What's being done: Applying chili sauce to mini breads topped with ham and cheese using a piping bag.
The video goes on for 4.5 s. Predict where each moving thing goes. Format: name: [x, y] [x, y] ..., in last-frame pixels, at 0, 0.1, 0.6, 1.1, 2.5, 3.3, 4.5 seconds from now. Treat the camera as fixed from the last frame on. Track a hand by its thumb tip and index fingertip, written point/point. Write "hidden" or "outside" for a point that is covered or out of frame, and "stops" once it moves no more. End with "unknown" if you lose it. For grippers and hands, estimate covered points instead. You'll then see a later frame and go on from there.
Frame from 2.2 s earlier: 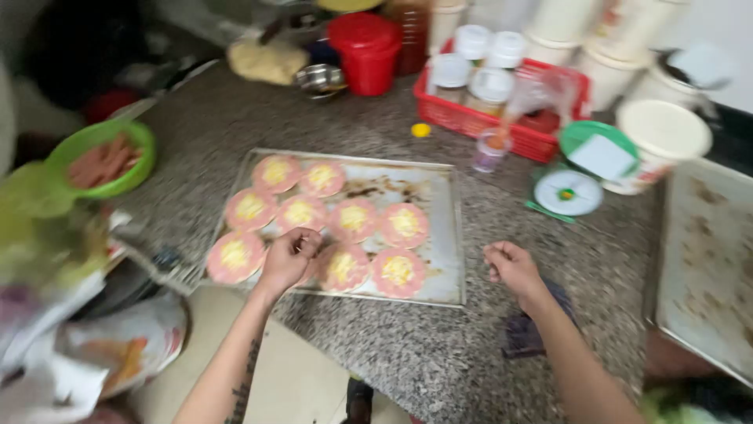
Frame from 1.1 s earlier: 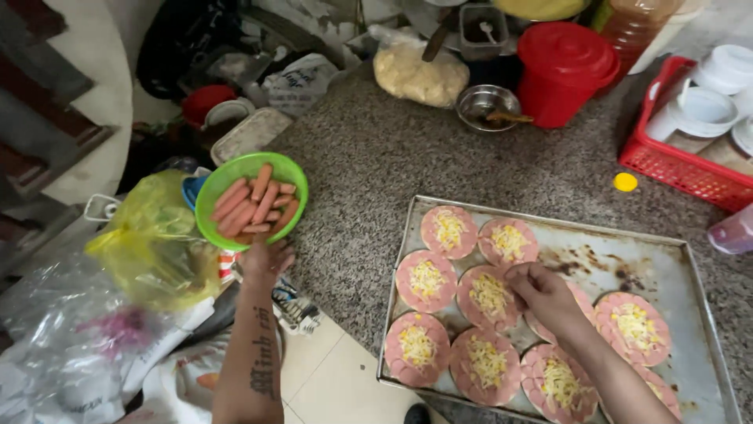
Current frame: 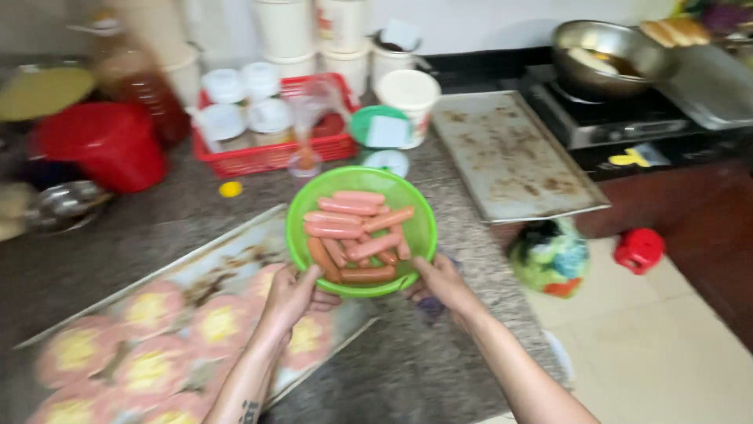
green bowl of sausages: [361, 231] [415, 226] [528, 159] [523, 147] hidden [488, 156] [488, 156]
baking tray of topped mini breads: [200, 342] [200, 342] [200, 342] [200, 342] [150, 366] [54, 292] [54, 292]
large chili sauce bottle: [139, 85] [139, 85] [139, 85] [139, 85] [139, 85] [139, 85] [113, 70]
left hand: [317, 264]/[325, 269] [369, 252]/[372, 261] [392, 224]/[384, 221] [364, 242]/[358, 241] [101, 416]/[118, 405] [164, 337]/[174, 329] [106, 25]/[100, 30]
right hand: [415, 257]/[407, 260] [461, 256]/[452, 259] [528, 189]/[516, 191] [517, 176]/[506, 177] [296, 298]/[306, 295] [279, 253]/[277, 247] [143, 73]/[148, 94]

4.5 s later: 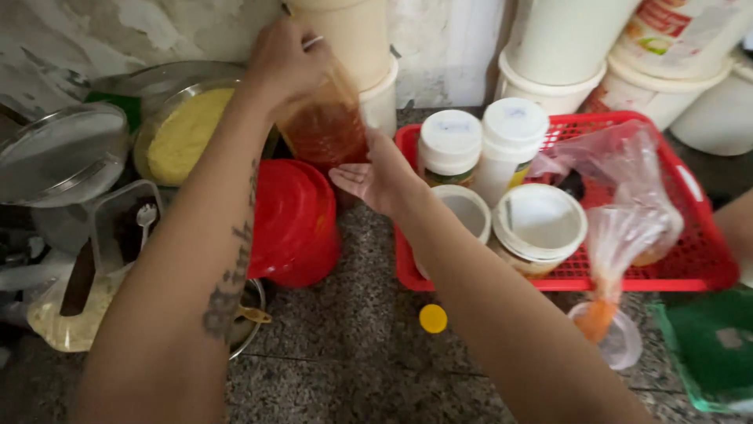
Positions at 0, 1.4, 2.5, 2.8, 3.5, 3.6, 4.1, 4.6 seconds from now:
large chili sauce bottle: [320, 118] [466, 85] [478, 409] outside outside stops
small clear plastic cup: [606, 337] [606, 337] [606, 337] [577, 354] [600, 367] [645, 402] outside outside
clear piping bag with chili sauce: [612, 259] [612, 259] [612, 259] [584, 276] [572, 268] [593, 290] outside outside
dark purple cloth: outside outside outside outside outside outside outside [703, 408]
right hand: [363, 125]/[354, 146] [493, 63]/[395, 146] outside [601, 373]/[571, 375] [620, 370]/[616, 349] [675, 402]/[653, 382] outside outside

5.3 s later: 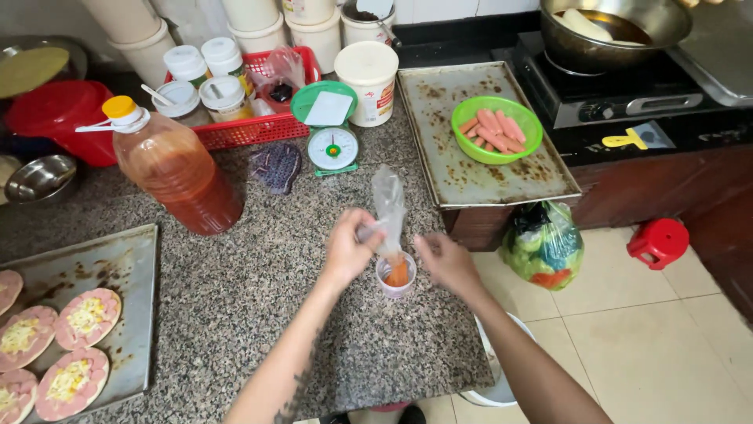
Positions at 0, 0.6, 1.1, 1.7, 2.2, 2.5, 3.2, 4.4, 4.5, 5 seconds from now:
clear piping bag with chili sauce: [389, 220] [421, 260] [414, 267] [406, 275] [402, 259] [397, 253] [401, 272] [392, 267] stops
left hand: [381, 234]/[371, 225] [416, 287]/[390, 253] [405, 294]/[399, 266] [372, 289]/[385, 285] [352, 248]/[381, 250] [360, 242]/[380, 247] [361, 259]/[376, 265] [304, 272]/[302, 260] [267, 260]/[262, 249] [134, 100]/[108, 87]
right hand: [418, 242]/[425, 237] [434, 239]/[422, 238] [434, 248]/[422, 245] [429, 251]/[422, 251] [447, 233]/[422, 234] [442, 228]/[414, 232] [430, 259]/[416, 264] [422, 204]/[421, 203] [400, 190]/[399, 186] [297, 181]/[298, 176]

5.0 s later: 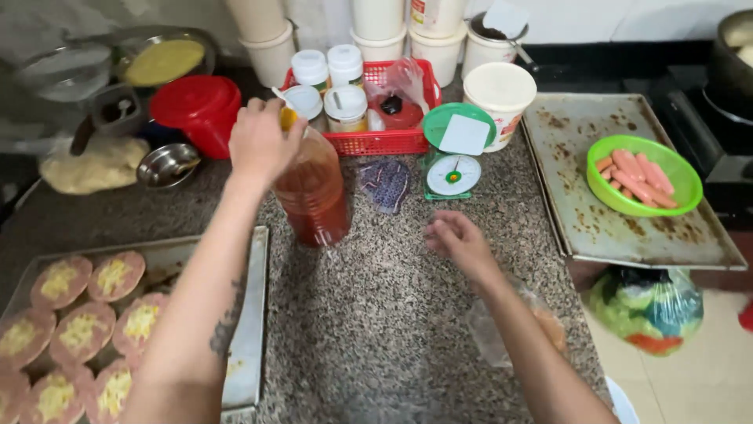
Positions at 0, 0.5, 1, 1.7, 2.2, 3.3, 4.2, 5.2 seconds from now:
large chili sauce bottle: [308, 186] [312, 186] [353, 232] [403, 304] [403, 302] [409, 294] [385, 392] [378, 389]
yellow sauce bottle cap: [287, 117] [301, 119] [355, 187] [421, 266] [429, 262] [316, 370] hidden hidden
left hand: [303, 123]/[280, 106] [321, 144]/[289, 117] [364, 225]/[350, 179] [414, 296]/[434, 252] [455, 263]/[401, 264] [413, 361]/[361, 272] outside/[460, 305] [558, 396]/[490, 327]
right hand: [440, 223]/[436, 215] [464, 240]/[460, 233] [463, 241]/[456, 235] [434, 331]/[439, 252] [434, 324]/[446, 253] [468, 270]/[437, 257] outside/[456, 382] [515, 420]/[452, 402]

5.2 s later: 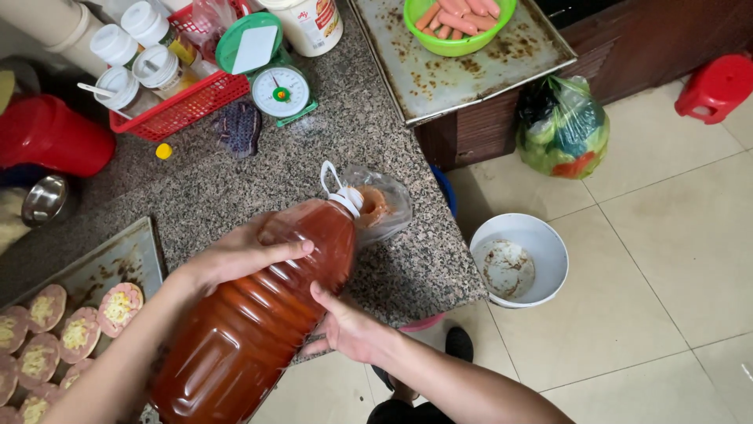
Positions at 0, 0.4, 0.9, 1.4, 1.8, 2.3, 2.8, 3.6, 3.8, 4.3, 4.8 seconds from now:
large chili sauce bottle: [256, 309] [263, 307] [262, 304] [259, 303] [256, 304] [260, 304] [260, 304] [296, 299] [297, 301] [295, 303] [292, 289]
left hand: [306, 249]/[283, 218] [313, 241]/[287, 213] [316, 241]/[291, 214] [315, 241]/[286, 212] [315, 239]/[286, 213] [316, 240]/[279, 207] [313, 240]/[278, 210] [285, 233]/[292, 222] [283, 232]/[283, 227] [282, 232]/[284, 225] [257, 227]/[277, 219]
right hand: [317, 284]/[293, 292] [322, 276]/[297, 286] [323, 274]/[295, 287] [323, 273]/[298, 282] [324, 271]/[296, 281] [325, 270]/[303, 280] [325, 273]/[297, 281] [312, 288]/[324, 274] [310, 290]/[321, 279] [305, 291]/[320, 278] [290, 292]/[308, 266]

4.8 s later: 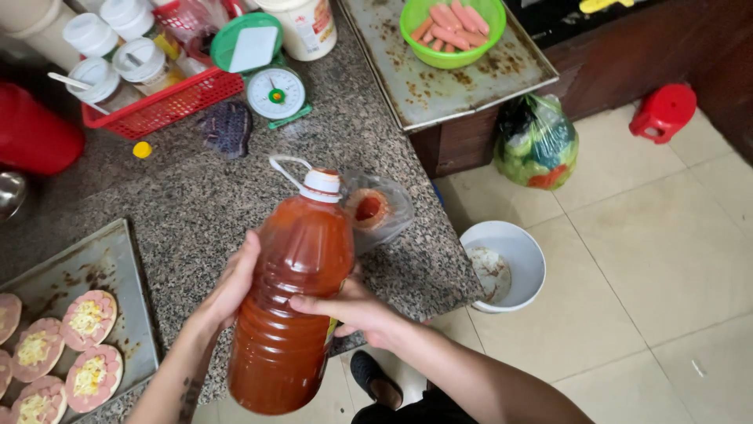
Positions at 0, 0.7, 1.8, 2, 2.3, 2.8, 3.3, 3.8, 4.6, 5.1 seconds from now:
large chili sauce bottle: [292, 297] [255, 258] [200, 225] [199, 225] [198, 228] [194, 228] [193, 222] [135, 223] [110, 230] [92, 179]
yellow sauce bottle cap: hidden hidden [208, 315] [202, 307] [59, 224] [101, 178] [100, 178] [65, 183] [72, 202] [63, 137]
left hand: [255, 234]/[272, 224] [187, 230]/[229, 218] [221, 331]/[202, 296] [207, 320]/[198, 293] [68, 238]/[37, 207] [118, 196]/[101, 164] [126, 196]/[101, 148] [74, 218]/[81, 168] [159, 264]/[88, 243] [116, 213]/[45, 183]
right hand: [294, 300]/[306, 273] [251, 323]/[315, 226] [205, 272]/[240, 176] [204, 270]/[236, 175] [205, 271]/[229, 176] [204, 271]/[225, 176] [206, 269]/[228, 176] [155, 280]/[203, 194] [119, 263]/[138, 190] [106, 215]/[132, 150]

